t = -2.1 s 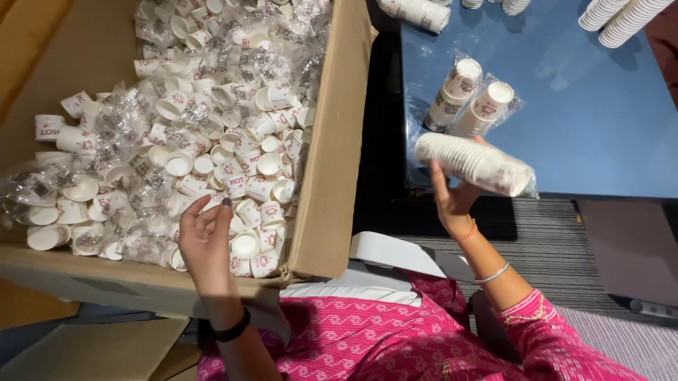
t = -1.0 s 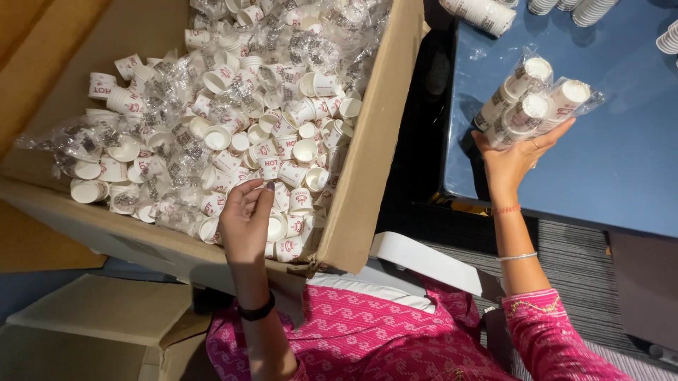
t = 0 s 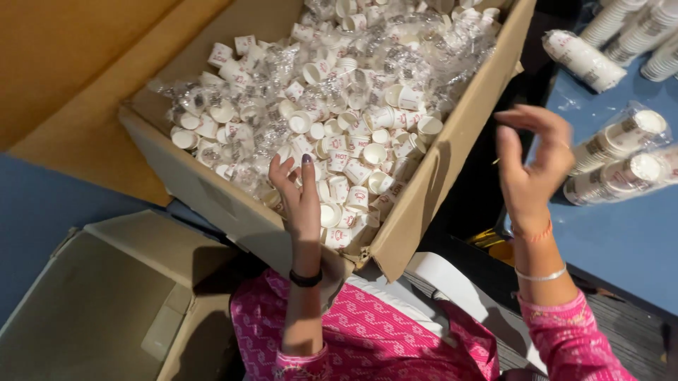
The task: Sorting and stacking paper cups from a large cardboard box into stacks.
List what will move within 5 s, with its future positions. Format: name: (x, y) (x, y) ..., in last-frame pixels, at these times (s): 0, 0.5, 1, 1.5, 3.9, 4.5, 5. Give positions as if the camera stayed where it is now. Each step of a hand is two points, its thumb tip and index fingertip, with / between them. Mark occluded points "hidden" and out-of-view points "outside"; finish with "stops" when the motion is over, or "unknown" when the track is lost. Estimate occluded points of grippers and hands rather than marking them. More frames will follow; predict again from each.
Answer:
crumpled clear plastic wrapper: hidden (256, 79) (235, 79) (230, 68) hidden hidden hidden
left hand: (307, 164)/(278, 155) (339, 181)/(334, 186) (355, 179)/(353, 185) (358, 184)/(354, 187) outside outside outside
right hand: (501, 131)/(520, 109) (323, 143)/(317, 144) (269, 92)/(247, 73) (259, 77)/(238, 50) unknown

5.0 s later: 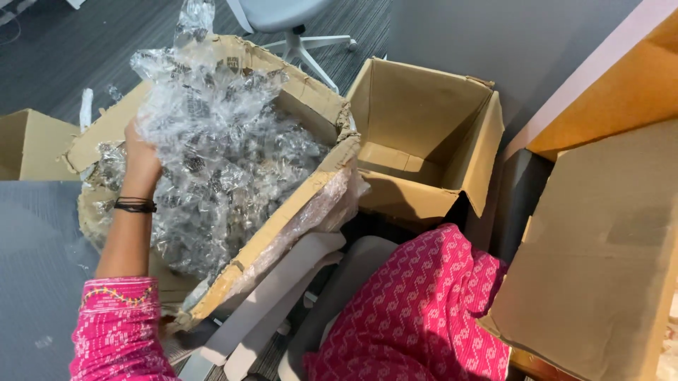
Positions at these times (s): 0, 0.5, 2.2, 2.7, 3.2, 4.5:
bunch of clear plastic wrappers: (201, 101) (611, 120) hidden hidden hidden hidden
left hand: (169, 122)/(170, 111) (521, 112)/(536, 52) outside outside outside outside

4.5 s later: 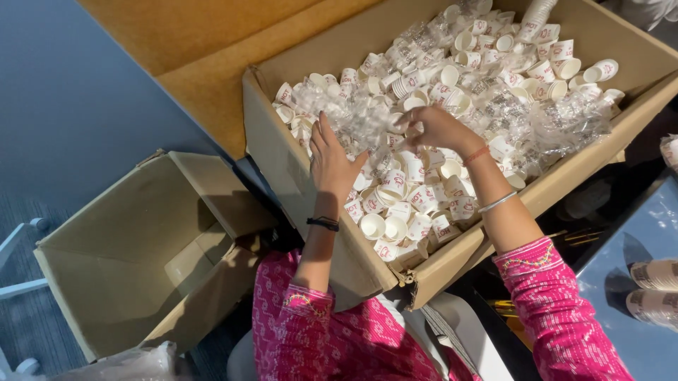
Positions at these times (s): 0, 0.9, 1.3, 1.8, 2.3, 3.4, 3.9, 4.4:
stack of nested paper cups: hidden (359, 143) (369, 136) (363, 139) (370, 136) (366, 130) (363, 136) (357, 135)
short stack of paper cups: (400, 85) (390, 102) (376, 125) hidden hidden hidden hidden hidden
white paper cup with red print: hidden hidden hidden (393, 93) (377, 127) hidden hidden hidden
white paper cup with red print: hidden hidden hidden hidden hidden (389, 99) (380, 113) hidden
left hand: (367, 153)/(319, 112) (372, 149)/(352, 127) (388, 141)/(366, 112) (390, 138)/(356, 126) (388, 140)/(369, 108) (381, 135)/(361, 113) (390, 138)/(347, 97) (380, 130)/(355, 121)
right hand: (406, 146)/(398, 127) (406, 108)/(403, 109) (393, 131)/(387, 130) (411, 96)/(405, 98) (394, 130)/(389, 135) (409, 94)/(402, 102) (402, 110)/(396, 112) (396, 150)/(422, 143)

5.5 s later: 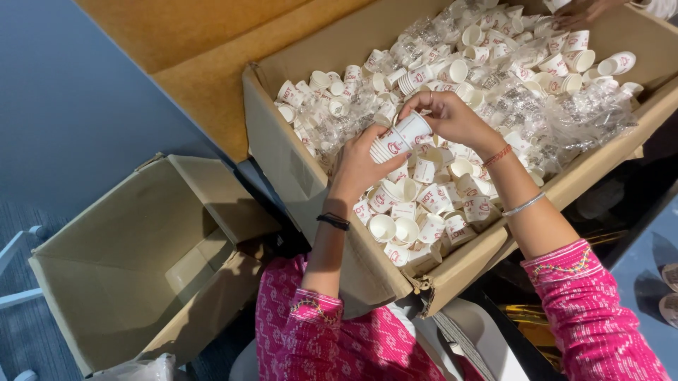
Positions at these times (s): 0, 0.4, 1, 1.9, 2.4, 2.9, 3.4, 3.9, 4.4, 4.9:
stack of nested paper cups: (387, 146) (383, 142) (380, 144) (380, 142) (369, 138) (372, 136) (378, 142) (384, 137) (383, 144) (396, 151)
white paper cup with red print: hidden hidden hidden (393, 121) (404, 88) hidden hidden hidden hidden hidden
white paper cup with red print: hidden hidden hidden hidden hidden hidden (410, 129) (396, 128) hidden hidden
white paper cup with red print: hidden hidden hidden (436, 160) (436, 160) (436, 160) (436, 160) (436, 160) (450, 154) (416, 139)
left hand: (406, 155)/(389, 131) (405, 150)/(375, 123) (404, 147)/(381, 127) (404, 150)/(378, 115) (393, 139)/(366, 120) (393, 138)/(373, 118) (399, 146)/(377, 127) (399, 148)/(380, 110) (403, 150)/(389, 131) (413, 167)/(395, 123)
right hand: (411, 122)/(402, 118) (419, 107)/(415, 94) (409, 162)/(403, 147) (413, 115)/(409, 116) (417, 94)/(416, 92) (404, 114)/(397, 119) (427, 138)/(426, 128) (412, 133)/(415, 118) (453, 161)/(448, 140) (420, 133)/(414, 131)

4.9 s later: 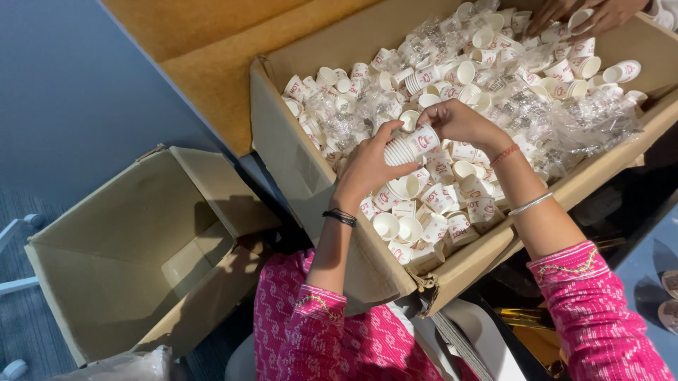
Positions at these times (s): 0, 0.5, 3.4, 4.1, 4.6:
bunch of clear plastic wrappers: hidden hidden hidden (317, 72) (348, 92)
stack of nested paper cups: (402, 151) (404, 150) (438, 145) (432, 137) (415, 136)
right hand: (424, 135)/(419, 132) (411, 143)/(416, 132) (436, 139)/(425, 147) (431, 135)/(416, 138) (433, 128)/(411, 121)

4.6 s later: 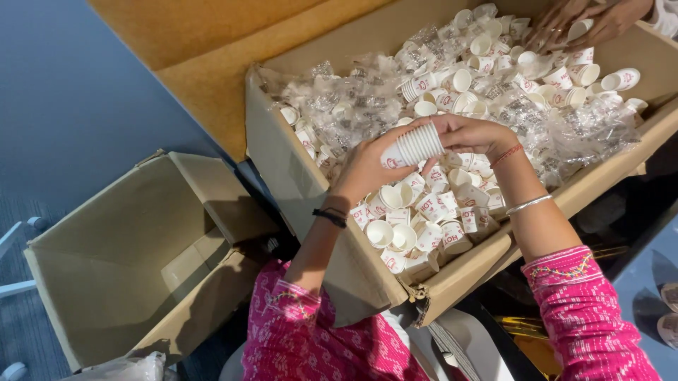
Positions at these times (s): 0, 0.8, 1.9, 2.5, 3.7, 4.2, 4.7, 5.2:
stack of nested paper cups: (411, 147) (389, 166) (420, 187) (422, 204) (419, 196) (423, 205) (421, 202) (426, 195)
white paper cup with red print: hidden hidden (450, 182) (443, 196) hidden hidden hidden hidden
white paper cup with red print: hidden hidden hidden hidden hidden (462, 202) (456, 185) (438, 191)
left hand: (415, 172)/(409, 127) (389, 185)/(381, 155) (420, 217)/(426, 170) (423, 233)/(424, 182) (423, 228)/(413, 176) (422, 235)/(419, 187) (418, 231)/(419, 186) (426, 226)/(425, 182)
right hand: (429, 139)/(408, 131) (423, 133)/(417, 128) (451, 199)/(457, 190) (460, 201)/(456, 195) (447, 200)/(446, 194) (466, 215)/(471, 187) (465, 208)/(455, 174) (451, 205)/(453, 189)

